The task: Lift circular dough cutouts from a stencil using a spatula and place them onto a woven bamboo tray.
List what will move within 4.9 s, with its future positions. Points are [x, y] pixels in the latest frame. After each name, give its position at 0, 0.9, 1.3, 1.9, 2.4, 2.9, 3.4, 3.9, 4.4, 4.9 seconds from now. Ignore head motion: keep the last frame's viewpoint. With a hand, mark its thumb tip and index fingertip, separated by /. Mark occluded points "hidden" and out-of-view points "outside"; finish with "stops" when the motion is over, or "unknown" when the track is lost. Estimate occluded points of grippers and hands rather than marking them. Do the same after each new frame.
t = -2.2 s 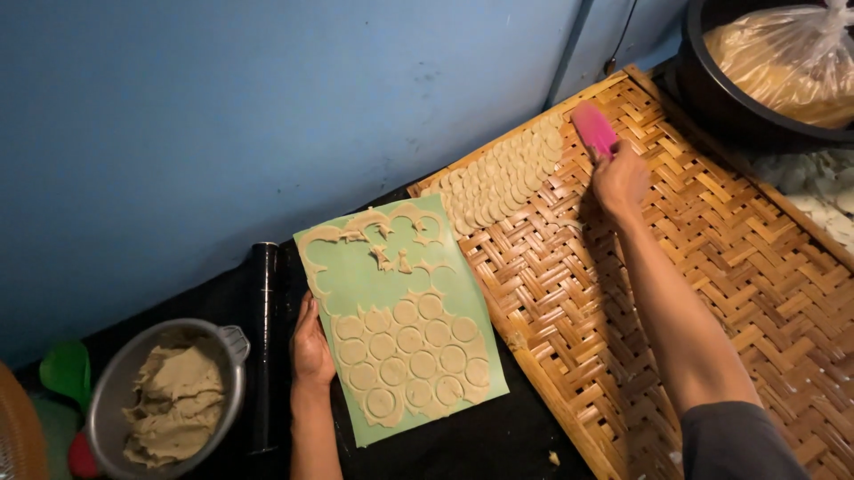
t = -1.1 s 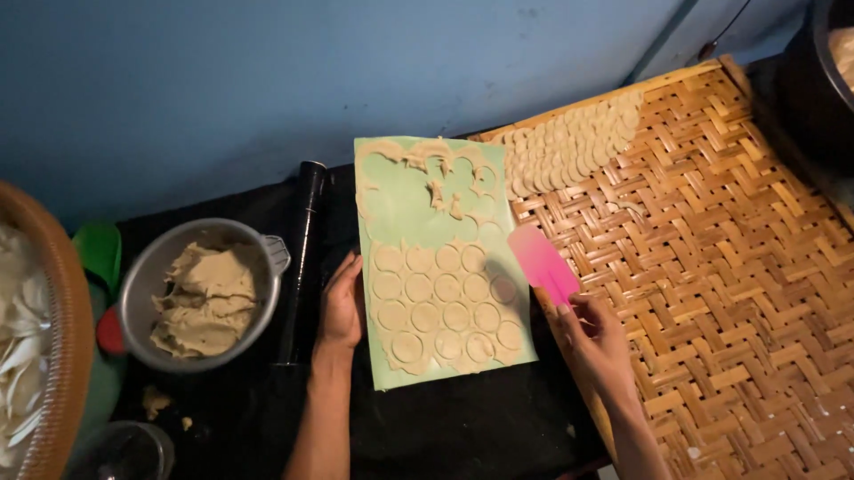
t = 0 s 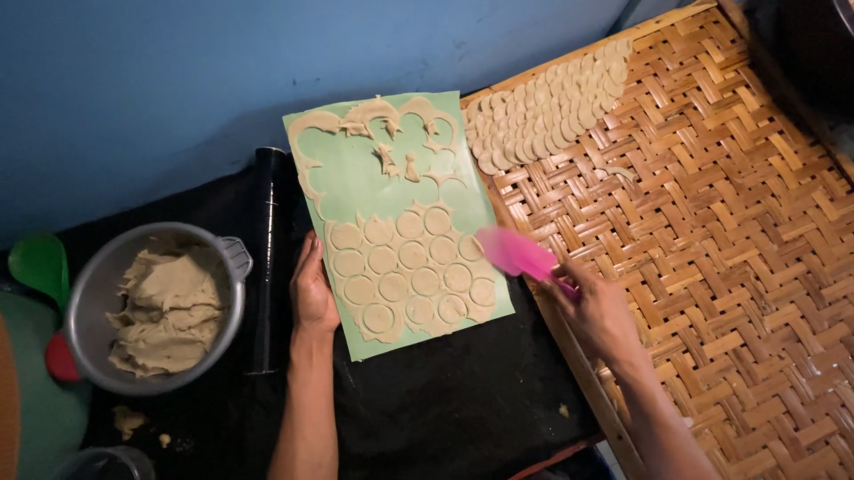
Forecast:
pink spatula: [523, 257] [649, 113] [662, 75] [624, 124] [520, 220] [522, 247] [518, 263] [530, 238] [663, 95] [670, 86]
green plastic sheet with dough cutouts: [398, 224] [397, 225] [399, 226] [400, 226] [376, 190] [372, 189] [370, 188] [375, 188] stops
round dough cutout: [470, 248] [623, 86] [637, 52] [627, 53] hidden hidden hidden hidden hidden hidden
round dough cutout: [483, 291] [483, 291] [483, 291] [483, 291] [483, 291] [483, 291] [483, 291] [495, 218] [641, 65] [634, 61]
left hand: [318, 239]/[335, 220] [317, 240]/[333, 218] [317, 237]/[332, 217] [319, 238]/[337, 218] [307, 219]/[321, 201] [304, 221]/[319, 202] [305, 220]/[318, 201] [305, 219]/[319, 195] stops
right hand: [546, 285]/[555, 256] [656, 147]/[665, 148] [668, 102]/[681, 101] [635, 157]/[648, 158] [544, 254]/[553, 245] [541, 279]/[559, 267] [542, 293]/[552, 284] [556, 277]/[553, 276] [665, 128]/[674, 129] [683, 112]/[684, 116]

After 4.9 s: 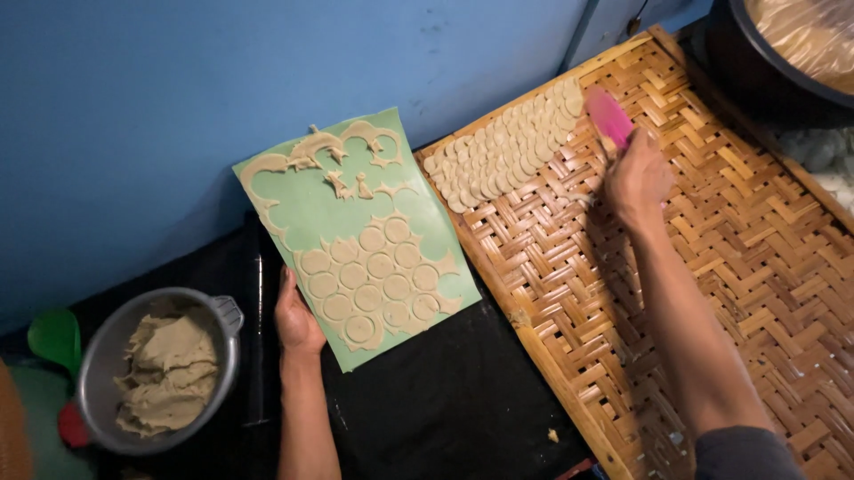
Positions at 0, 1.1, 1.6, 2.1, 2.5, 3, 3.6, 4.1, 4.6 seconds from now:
pink spatula: [611, 120] [498, 294] [481, 316] [469, 317] [465, 319] [595, 165] [614, 125] [558, 247] [552, 302]
green plastic sheet with dough cutouts: [358, 237] [357, 244] [357, 244] [354, 243] [356, 243] [364, 240] [368, 240] [371, 242] [386, 229]
round dough cutout: [424, 307] [424, 307] [424, 307] [424, 307] [423, 316] [560, 150] [577, 116] hidden hidden
left hand: [289, 269]/[304, 246] [294, 276]/[315, 251] [291, 278]/[312, 255] [289, 278]/[310, 254] [288, 277]/[308, 255] [297, 271]/[316, 248] [299, 267]/[319, 246] [306, 270]/[332, 247] [324, 278]/[346, 255]
right hand: [626, 142]/[629, 145] [523, 328]/[531, 317] [510, 345]/[522, 337] [496, 342]/[508, 332] [497, 345]/[503, 337] [605, 199]/[614, 197] [633, 151]/[637, 151] [578, 285]/[584, 274] [566, 342]/[573, 327]

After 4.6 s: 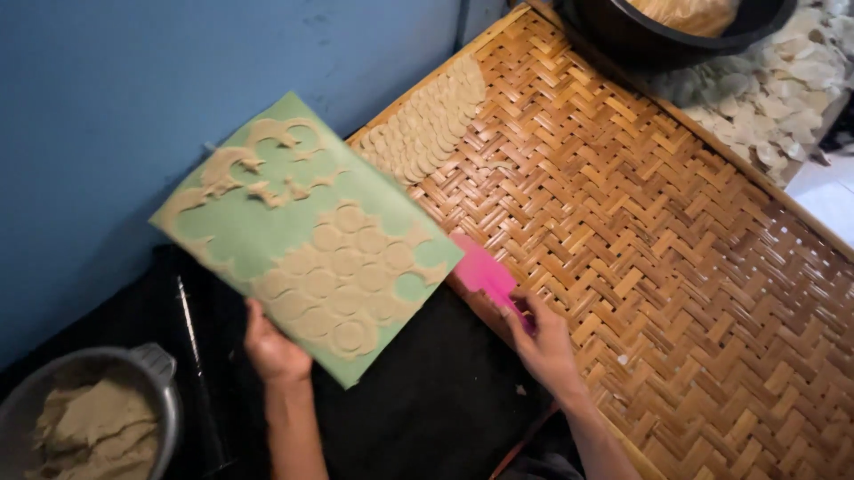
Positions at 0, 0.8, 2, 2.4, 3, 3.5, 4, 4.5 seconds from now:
pink spatula: [486, 275] [531, 273] [535, 231] [526, 201] [460, 242] [476, 278] [466, 284] [493, 220]
green plastic sheet with dough cutouts: [310, 235] [369, 269] [379, 247] [401, 304] [371, 300] [366, 301] stops
round dough cutout: [271, 285] [271, 285] [271, 285] [271, 285] [271, 285] [271, 285] [435, 277] [465, 195]
left hand: [250, 299]/[272, 269] [335, 337]/[333, 308] [386, 336]/[377, 315] [257, 299]/[316, 275] [274, 306]/[290, 287] stops
right hand: [505, 310]/[509, 294] [526, 320]/[530, 314] [452, 283]/[457, 280] [497, 267]/[487, 264] [484, 272]/[490, 272] [503, 313]/[512, 300] [493, 314]/[502, 299] [514, 253]/[511, 255]

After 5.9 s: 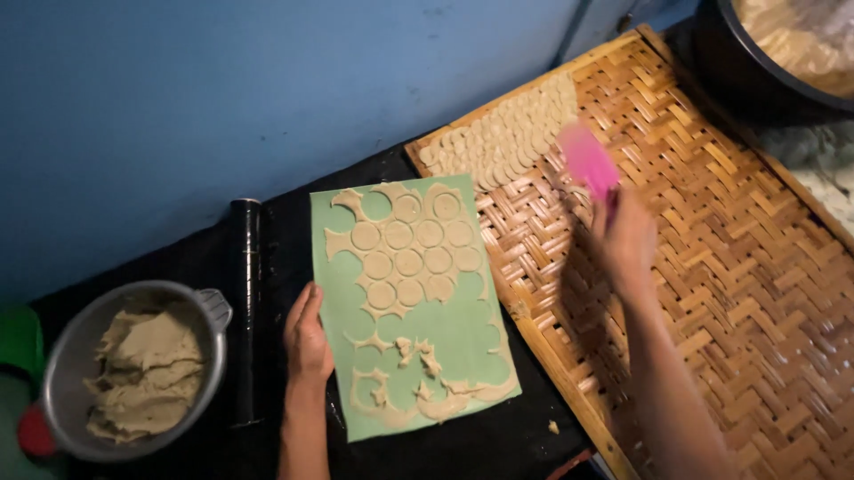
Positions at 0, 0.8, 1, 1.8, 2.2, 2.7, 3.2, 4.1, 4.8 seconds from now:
pink spatula: [590, 161] [467, 274] [469, 275] [467, 273] [460, 276] [457, 271] [488, 219] [445, 277] [438, 300]
green plastic sheet with dough cutouts: [410, 305] [373, 315] stops
round dough cutout: [467, 259] [467, 259] [467, 259] [467, 259] [467, 259] [415, 262] [453, 204] [445, 206] [445, 206]
left hand: [314, 289]/[332, 275] [275, 321]/[292, 307] [272, 321]/[289, 308] [273, 322]/[290, 308] [273, 321]/[290, 309] [274, 320]/[291, 308] [274, 315]/[291, 302] stops
right hand: [597, 199]/[612, 199] [489, 308]/[499, 299] [493, 307]/[504, 302] [491, 303]/[504, 300] [484, 303]/[498, 301] [488, 304]/[488, 301] [511, 252]/[514, 250] [471, 308]/[482, 296] [465, 328]/[474, 318]

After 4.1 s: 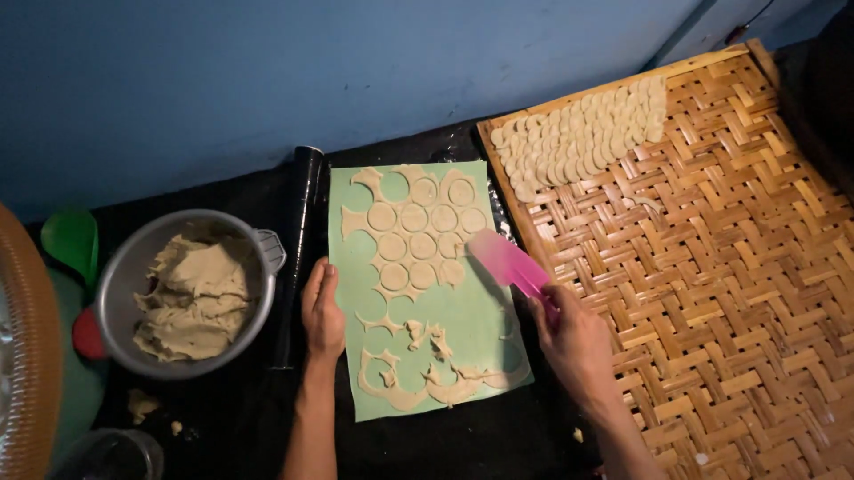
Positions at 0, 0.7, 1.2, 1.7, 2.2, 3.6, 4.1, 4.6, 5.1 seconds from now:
pink spatula: [511, 265] [498, 286] [486, 295] [580, 231] [579, 219] [479, 270] [464, 266] [462, 269] [508, 264]
green plastic sheet with dough cutouts: [424, 288] [427, 290] [427, 290] [425, 292] [424, 289] [428, 261] stops
round dough cutout: [451, 272] [451, 272] [441, 278] [550, 202] [543, 191] stops
round dough cutout: [422, 275] [422, 275] [422, 275] [422, 275] [422, 275] [422, 275] [428, 252] [420, 256] [468, 239]
left hand: [330, 267]/[348, 258] [330, 267]/[347, 256] [329, 267]/[347, 257] [333, 268]/[349, 261] [332, 265]/[347, 256] [334, 237]/[350, 230] stops
right hand: [533, 302]/[545, 293] [520, 320]/[530, 313] [513, 329]/[516, 326] [591, 267]/[594, 264] [587, 251]/[593, 250] [502, 306]/[513, 299] [492, 301]/[498, 294] [491, 305]/[491, 303] [530, 299]/[540, 294]

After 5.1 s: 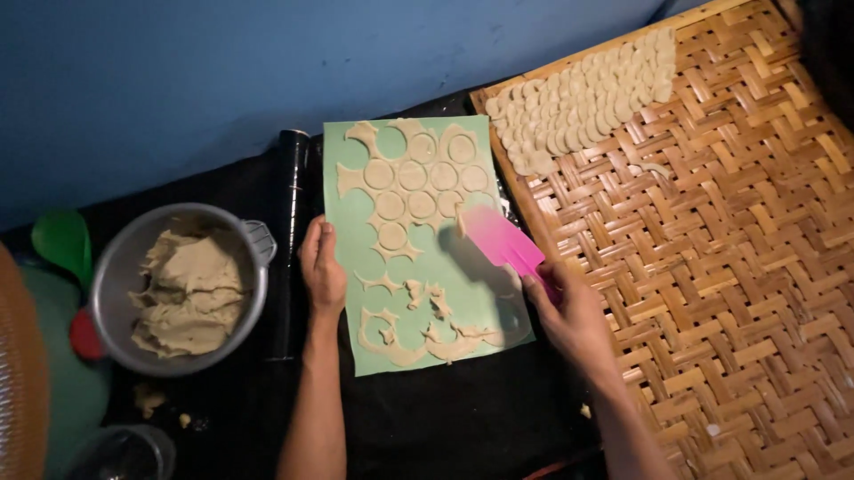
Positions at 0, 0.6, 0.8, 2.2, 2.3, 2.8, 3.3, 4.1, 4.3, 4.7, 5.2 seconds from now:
pink spatula: [506, 243] [582, 201] [585, 190] [445, 244] [442, 243] [432, 242] [441, 246] [603, 183] [606, 187] [531, 210] [506, 218]
round dough cutout: [462, 220] [544, 162] [544, 162] [544, 162] [544, 162] [544, 162] [544, 162] hidden hidden hidden hidden
round dough cutout: [392, 236] [392, 236] [392, 236] [392, 236] [392, 236] [375, 232] [392, 238] [562, 156] stops
right hand: [529, 278]/[540, 272] [600, 241]/[591, 244] [604, 225]/[595, 228] [472, 280]/[483, 269] [469, 278]/[480, 267] [458, 270]/[470, 261] [473, 278]/[473, 285] [613, 219]/[621, 222] [617, 219]/[627, 223] [554, 246]/[564, 242] [526, 251]/[539, 247]

